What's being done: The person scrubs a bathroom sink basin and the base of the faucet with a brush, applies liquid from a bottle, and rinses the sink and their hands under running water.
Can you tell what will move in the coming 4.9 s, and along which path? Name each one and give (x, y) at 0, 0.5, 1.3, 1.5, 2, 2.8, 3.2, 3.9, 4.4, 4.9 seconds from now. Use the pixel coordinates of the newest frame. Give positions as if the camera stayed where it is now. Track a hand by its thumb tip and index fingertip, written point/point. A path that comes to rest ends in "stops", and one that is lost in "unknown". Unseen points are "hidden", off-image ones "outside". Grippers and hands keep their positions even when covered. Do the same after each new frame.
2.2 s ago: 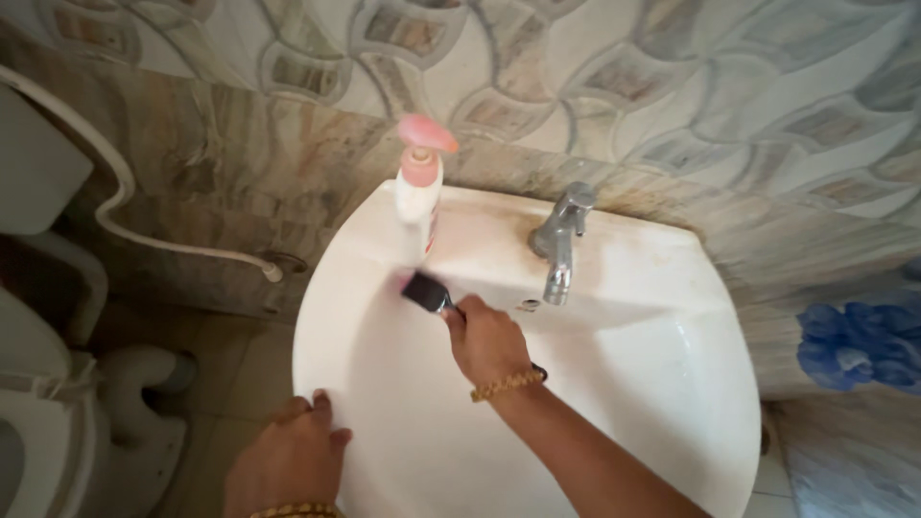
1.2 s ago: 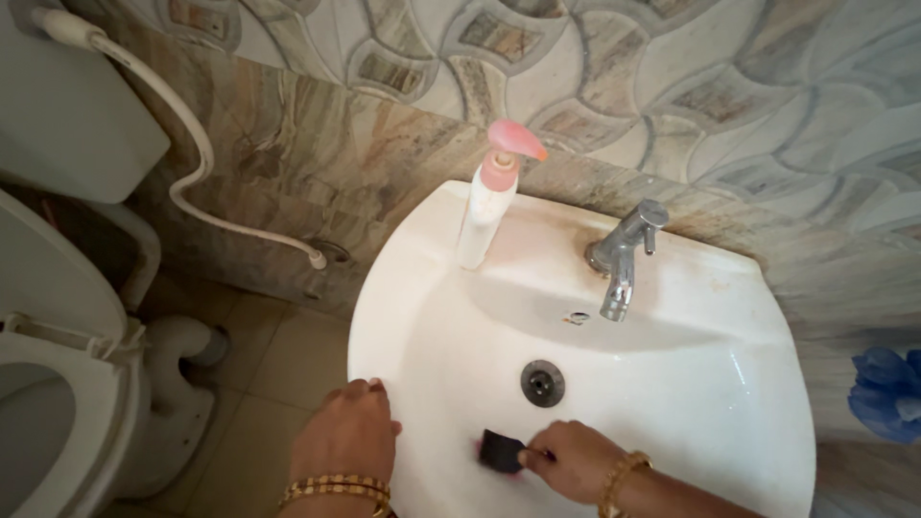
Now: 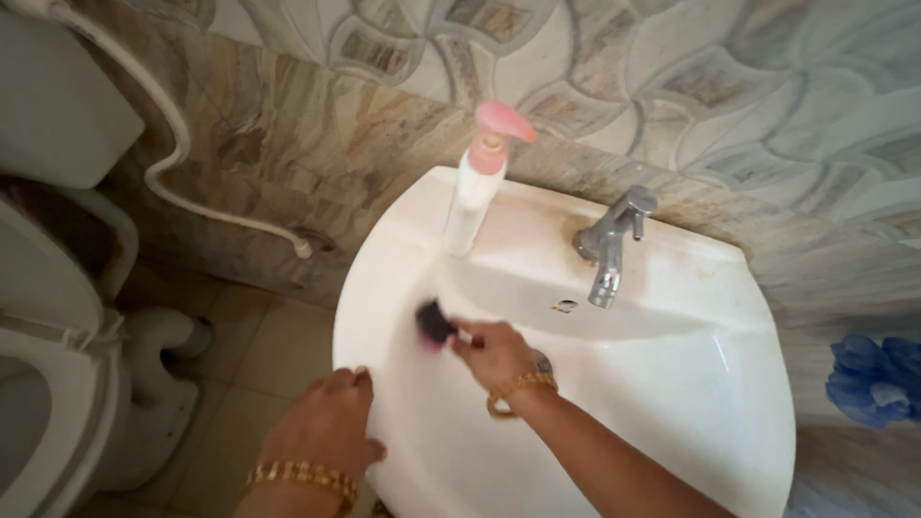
black scrub brush with pink bristles: (435, 322) (408, 281) (385, 243) (376, 374) (348, 296) (458, 191) (504, 195) (445, 178) (449, 215) (429, 241)
white soap bottle with pink pump: (476, 184) (476, 184) (476, 184) (476, 184) (472, 137) (232, 178) (256, 193) (298, 186) (334, 167) (324, 165)
left hand: (382, 450)/(365, 381) (344, 427)/(320, 374) (300, 405)/(286, 417) (411, 264)/(363, 227) (495, 160)/(468, 129) (263, 189)/(217, 153) (275, 203)/(238, 177) (320, 200)/(286, 163) (351, 179)/(317, 152) (343, 174)/(307, 141)
right hand: (459, 345)/(459, 329) (427, 304)/(436, 307) (405, 269)/(407, 250) (410, 383)/(389, 361) (407, 331)/(413, 326) (477, 212)/(478, 185) (510, 211)/(512, 196) (478, 208)/(485, 214) (473, 243)/(474, 216) (452, 278)/(440, 242)

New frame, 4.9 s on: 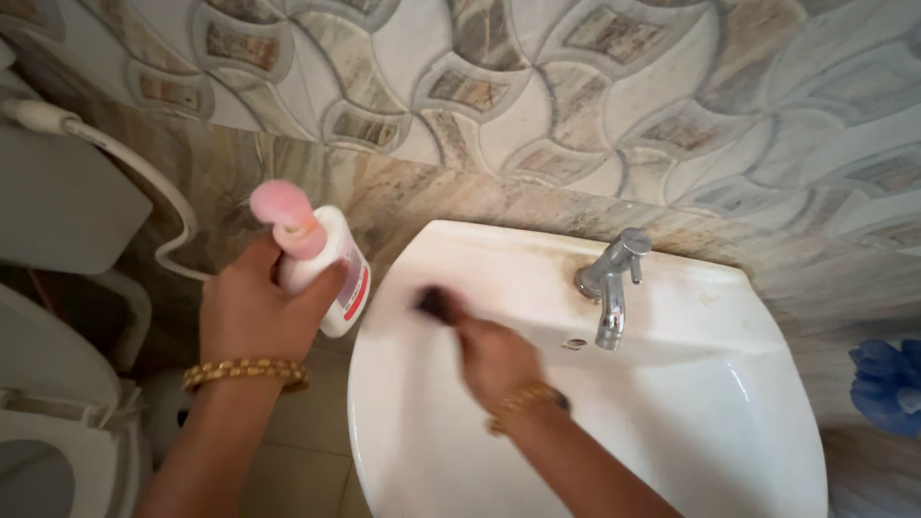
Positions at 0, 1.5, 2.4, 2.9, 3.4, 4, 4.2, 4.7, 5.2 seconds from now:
black scrub brush with pink bristles: (435, 302) outside outside outside outside outside outside outside outside
white soap bottle with pink pump: (321, 263) (457, 248) (476, 256) stops
left hand: (339, 269)/(302, 240) (469, 248)/(440, 209) (422, 340)/(382, 300) (393, 483)/(373, 482) outside outside outside outside outside
right hand: (463, 336)/(446, 301) outside outside outside outside outside outside outside outside

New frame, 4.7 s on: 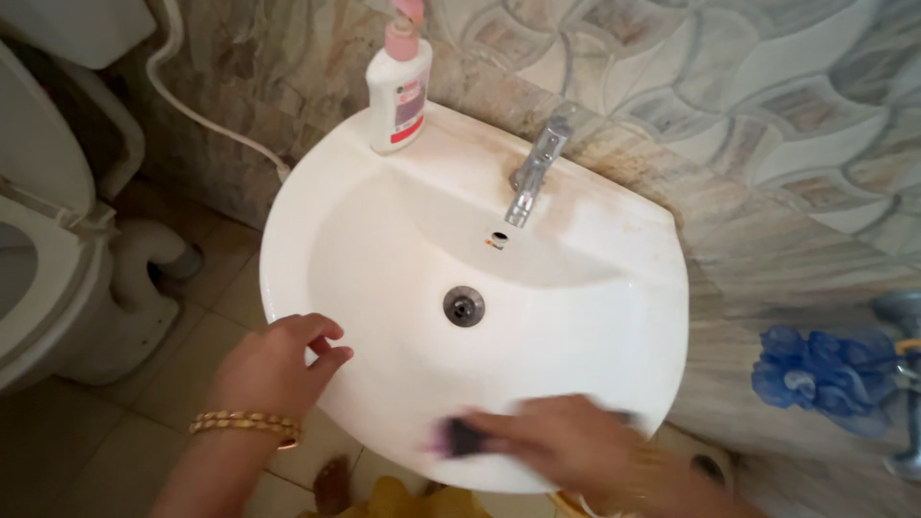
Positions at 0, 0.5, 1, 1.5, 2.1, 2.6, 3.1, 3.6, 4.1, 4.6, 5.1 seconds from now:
black scrub brush with pink bristles: (462, 437) (545, 432) (658, 397) (661, 346) (660, 335) (670, 349) (603, 234) (588, 214) stops
left hand: (348, 357)/(334, 341) (378, 439)/(375, 404) (363, 454)/(370, 418) (364, 411)/(370, 414) (371, 411)/(367, 416) (374, 417)/(372, 408) (498, 224)/(514, 199) (537, 160)/(535, 164) (494, 187)/(496, 189) (480, 261)/(487, 274) (433, 248)/(450, 249)
right hand: (503, 454)/(467, 417) (559, 449)/(541, 407) (675, 432)/(675, 420) (678, 382)/(681, 362) (681, 364)/(680, 329) (693, 371)/(696, 371) (639, 266)/(627, 224) (613, 243)/(603, 203) (555, 264)/(535, 268) (508, 269)/(488, 262) (466, 239)/(443, 240)

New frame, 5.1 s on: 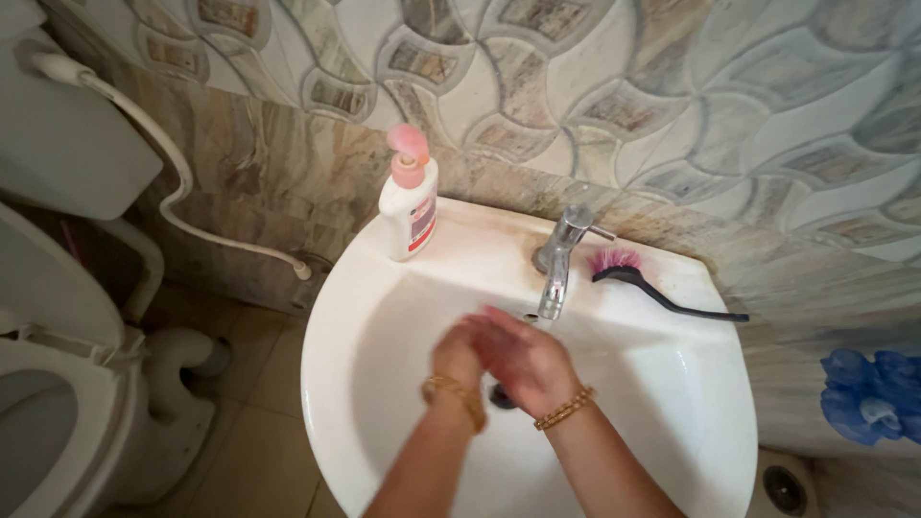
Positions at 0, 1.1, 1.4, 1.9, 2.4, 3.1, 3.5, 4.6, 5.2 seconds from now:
left hand: (467, 326)/(483, 324) (416, 325)/(413, 307) (471, 345)/(472, 341) (509, 336)/(526, 349) (504, 313)/(521, 318) (521, 286)/(525, 280) (589, 214)/(582, 209) (592, 222)/(590, 227) (614, 246)/(590, 240)
right hand: (502, 317)/(478, 320) (478, 309)/(450, 301) (554, 345)/(544, 340) (545, 352)/(531, 346) (588, 220)/(560, 216) (627, 310)/(614, 298) (601, 219)/(603, 224) (660, 208)/(627, 198) (548, 357)/(534, 353)

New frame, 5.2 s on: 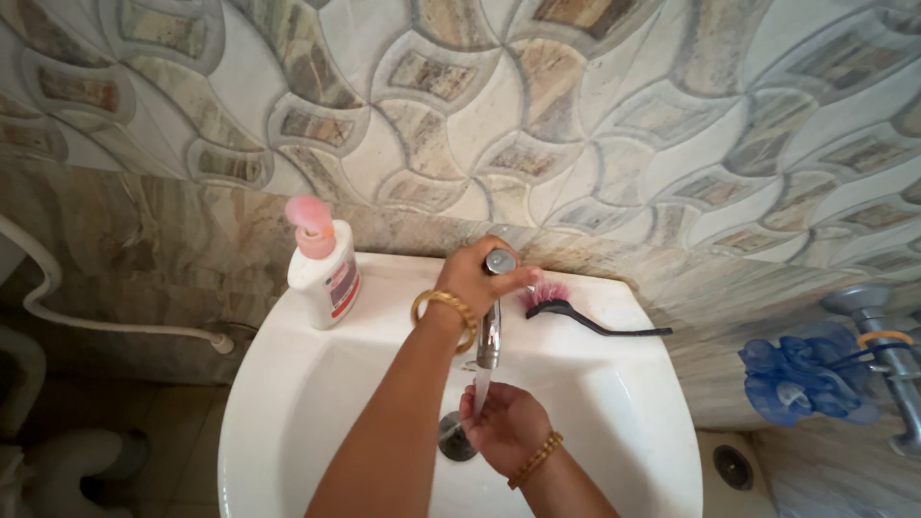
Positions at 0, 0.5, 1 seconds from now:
left hand: (533, 274)/(511, 269) (500, 249)/(505, 233) (512, 280)/(498, 249)
right hand: (491, 386)/(477, 385) (556, 253)/(527, 246) (494, 372)/(481, 373)

